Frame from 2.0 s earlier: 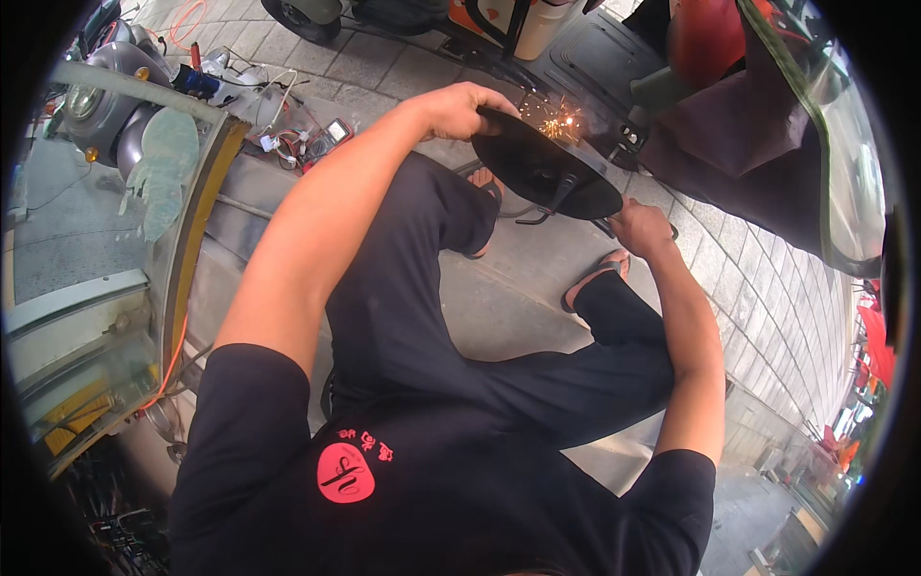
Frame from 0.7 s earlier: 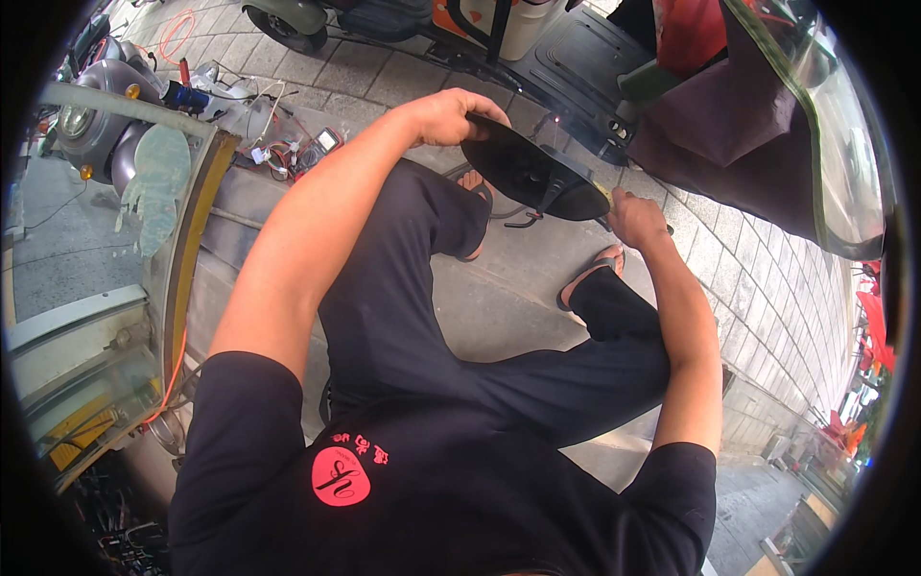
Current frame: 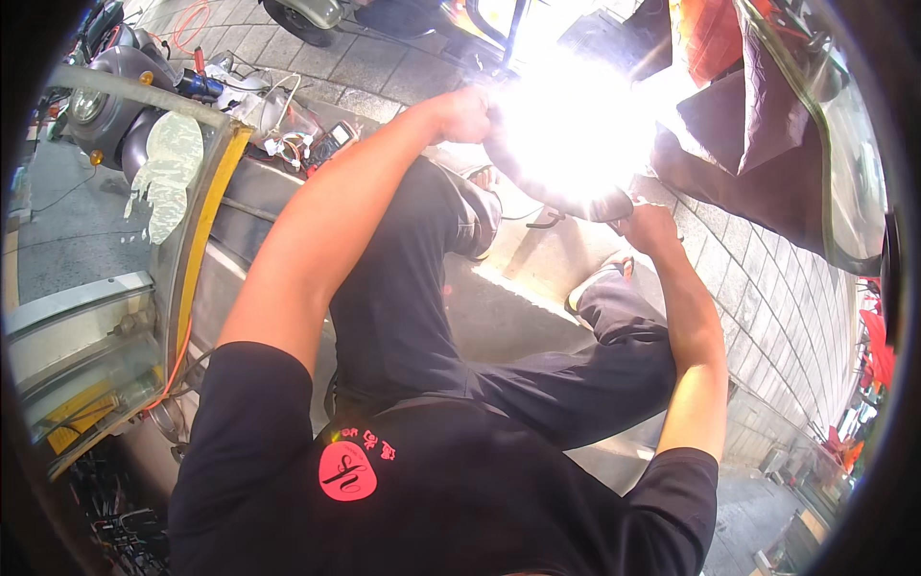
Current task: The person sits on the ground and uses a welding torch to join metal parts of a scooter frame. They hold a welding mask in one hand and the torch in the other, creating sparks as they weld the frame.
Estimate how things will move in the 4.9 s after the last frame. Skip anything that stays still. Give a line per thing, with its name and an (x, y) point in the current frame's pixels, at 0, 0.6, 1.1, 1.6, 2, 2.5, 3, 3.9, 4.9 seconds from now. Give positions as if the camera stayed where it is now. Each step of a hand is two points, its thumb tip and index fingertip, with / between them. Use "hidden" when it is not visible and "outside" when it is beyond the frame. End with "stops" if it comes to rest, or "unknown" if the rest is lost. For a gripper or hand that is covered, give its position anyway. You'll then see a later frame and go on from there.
yellow welding torch (electrode holder): (621, 214) (615, 197) (614, 198) (616, 196) (618, 206) (620, 219) (615, 197) hidden (614, 201)

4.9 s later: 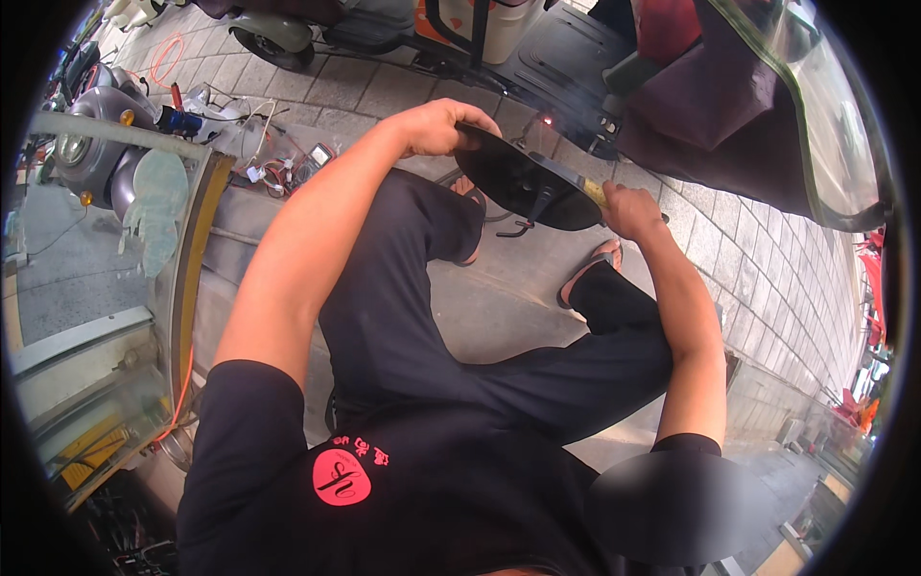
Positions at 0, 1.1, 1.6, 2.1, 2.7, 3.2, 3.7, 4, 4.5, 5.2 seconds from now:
black welding mask: (527, 179) (534, 173) (540, 169) (542, 157) (529, 172) (528, 173) (533, 170) (539, 167) (543, 164) (529, 181)
left hand: (477, 146)/(497, 140) (485, 143)/(504, 135) (490, 140)/(510, 130) (489, 131)/(506, 121) (474, 141)/(493, 133) (475, 142)/(495, 135) (479, 141)/(499, 132) (484, 138)/(504, 129) (489, 134)/(504, 123) (478, 147)/(498, 141)

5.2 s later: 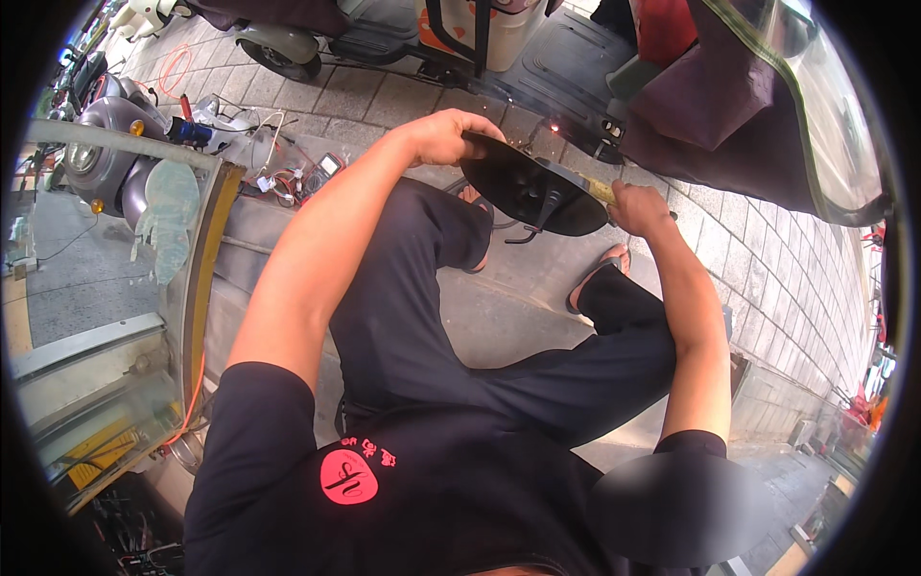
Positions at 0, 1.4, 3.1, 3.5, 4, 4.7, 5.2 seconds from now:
black welding mask: (534, 187) (548, 173) (535, 188) (541, 179) (547, 175) (531, 186) (533, 185)

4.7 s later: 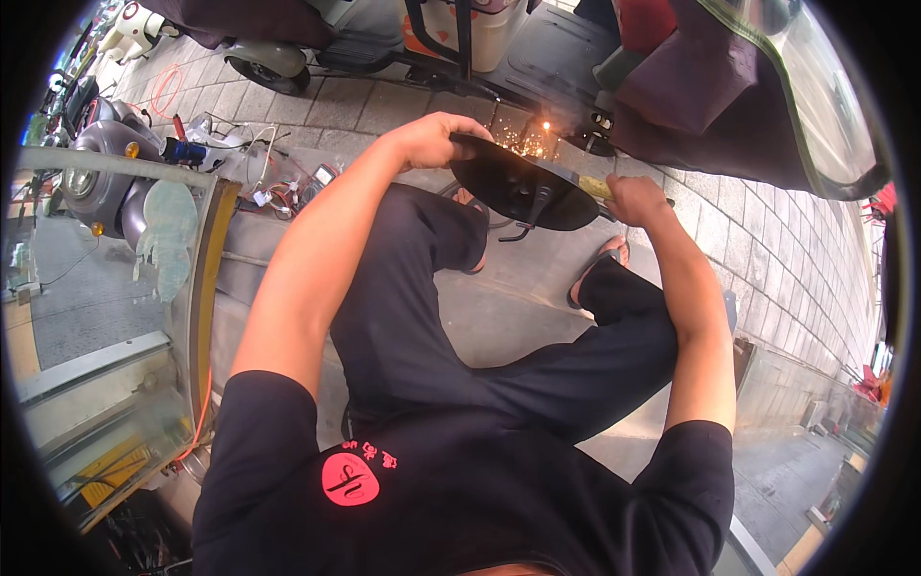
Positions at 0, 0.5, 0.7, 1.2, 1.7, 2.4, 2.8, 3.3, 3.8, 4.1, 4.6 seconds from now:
black welding mask: (522, 184) (524, 183) (526, 185) (529, 181) (540, 167) (531, 182) (530, 199) (543, 195) (547, 186) (548, 186) (561, 172)
yellow welding torch (electrode holder): (593, 187) (593, 183) (593, 181) (595, 181) (597, 182) (599, 185) (595, 207) (599, 194) (595, 188) (595, 186) (619, 178)
left hand: (474, 155)/(491, 146) (474, 155)/(491, 146) (474, 155)/(492, 146) (477, 153)/(496, 143) (484, 144)/(501, 131) (478, 154)/(493, 145) (482, 165)/(500, 158) (495, 161)/(514, 154) (500, 152)/(519, 147) (505, 151)/(523, 145) (512, 142)/(529, 133)
right hand: (613, 204)/(618, 188) (613, 200)/(619, 186) (614, 199)/(619, 185) (614, 195)/(618, 183) (617, 194)/(620, 182) (614, 202)/(617, 185) (609, 228)/(615, 207) (626, 211)/(627, 202) (623, 201)/(619, 190) (622, 199)/(618, 186) (615, 195)/(615, 183)

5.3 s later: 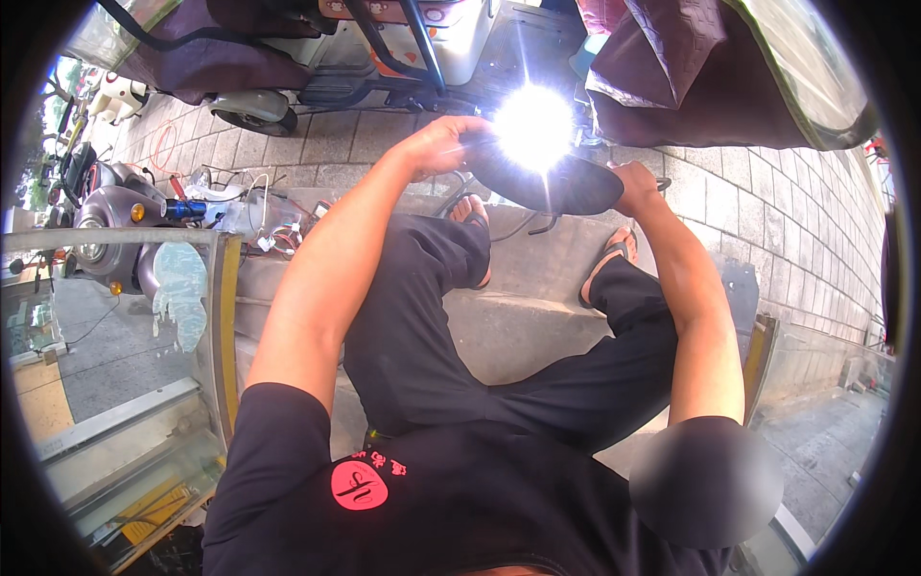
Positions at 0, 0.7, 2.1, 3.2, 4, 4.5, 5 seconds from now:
black welding mask: (544, 176) (526, 212) (533, 172) (525, 186) (527, 166) (525, 185) (522, 183)
yellow welding torch (electrode holder): (592, 176) (574, 183) (577, 208) (582, 171) (570, 202) (585, 169) (581, 167)
left hand: (490, 153)/(502, 141) (473, 178)/(491, 171) (480, 151)/(497, 141) (477, 160)/(493, 153) (475, 145)/(490, 133) (474, 158)/(490, 152) (474, 158)/(490, 151)
right hand: (606, 183)/(607, 176) (584, 219)/(600, 206) (565, 200)/(565, 214) stops

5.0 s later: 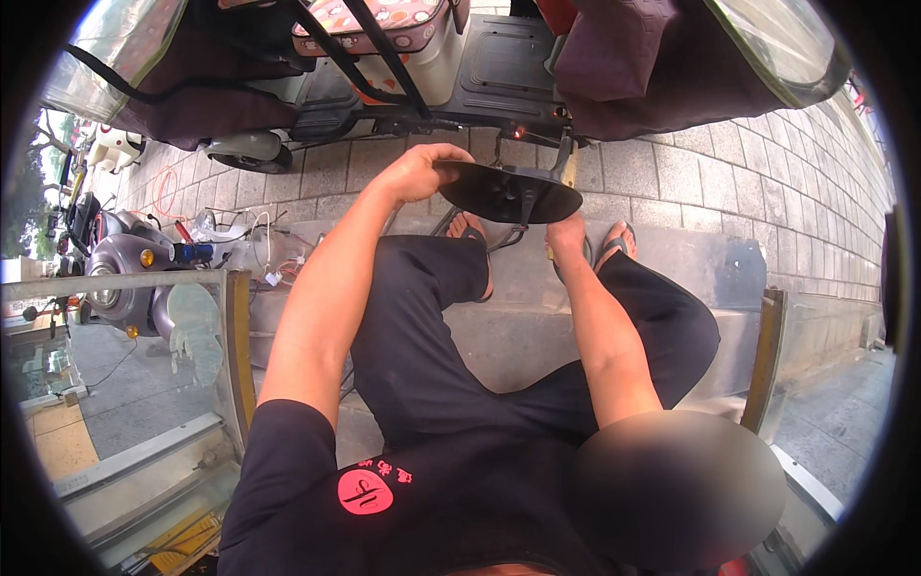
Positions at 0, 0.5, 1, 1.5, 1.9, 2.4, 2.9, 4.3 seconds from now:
yellow welding torch (electrode holder): (567, 168) (565, 163) (558, 218) (566, 168) stops

